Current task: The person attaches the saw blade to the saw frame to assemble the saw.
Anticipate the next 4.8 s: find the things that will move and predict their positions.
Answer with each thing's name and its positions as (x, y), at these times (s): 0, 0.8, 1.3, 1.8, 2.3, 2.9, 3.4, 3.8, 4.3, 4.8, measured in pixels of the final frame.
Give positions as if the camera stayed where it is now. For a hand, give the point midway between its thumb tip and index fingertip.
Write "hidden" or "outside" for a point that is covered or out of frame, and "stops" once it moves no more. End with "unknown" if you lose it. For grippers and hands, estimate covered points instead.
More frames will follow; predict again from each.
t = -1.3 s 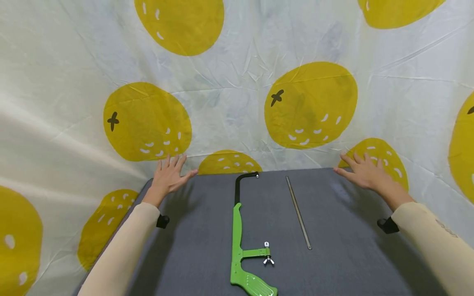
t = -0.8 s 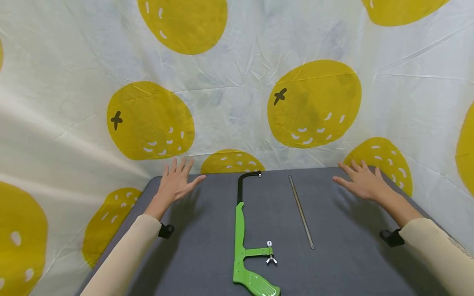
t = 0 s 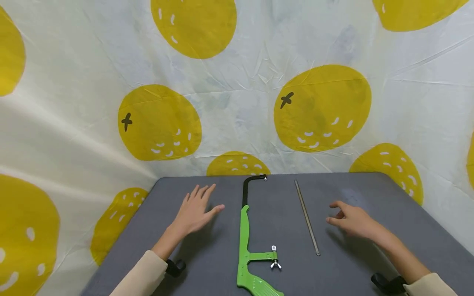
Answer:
metal saw blade: (307, 217) (307, 217) (307, 217) (307, 217) (306, 216) (306, 216) (306, 214) (303, 212) (295, 206) (288, 206)
left hand: (222, 196) (269, 231) (280, 253) (271, 262) (267, 263) stops
right hand: (333, 212) (321, 227) (316, 230) (316, 230) (316, 229) (314, 228) (313, 230) (308, 222) (304, 217) (297, 217)

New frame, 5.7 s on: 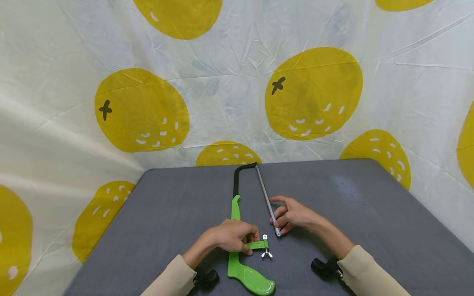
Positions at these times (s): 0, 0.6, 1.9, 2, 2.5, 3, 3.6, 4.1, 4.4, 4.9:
right hand: (277, 212) (276, 212) (270, 216) stops

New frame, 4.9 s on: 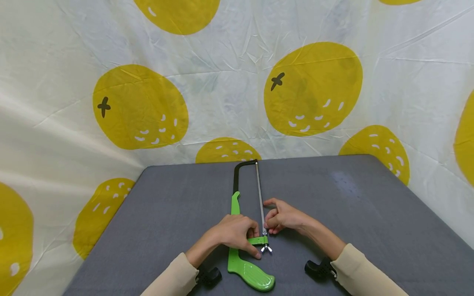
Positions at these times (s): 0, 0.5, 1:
right hand: (269, 215) (270, 215) (277, 247)

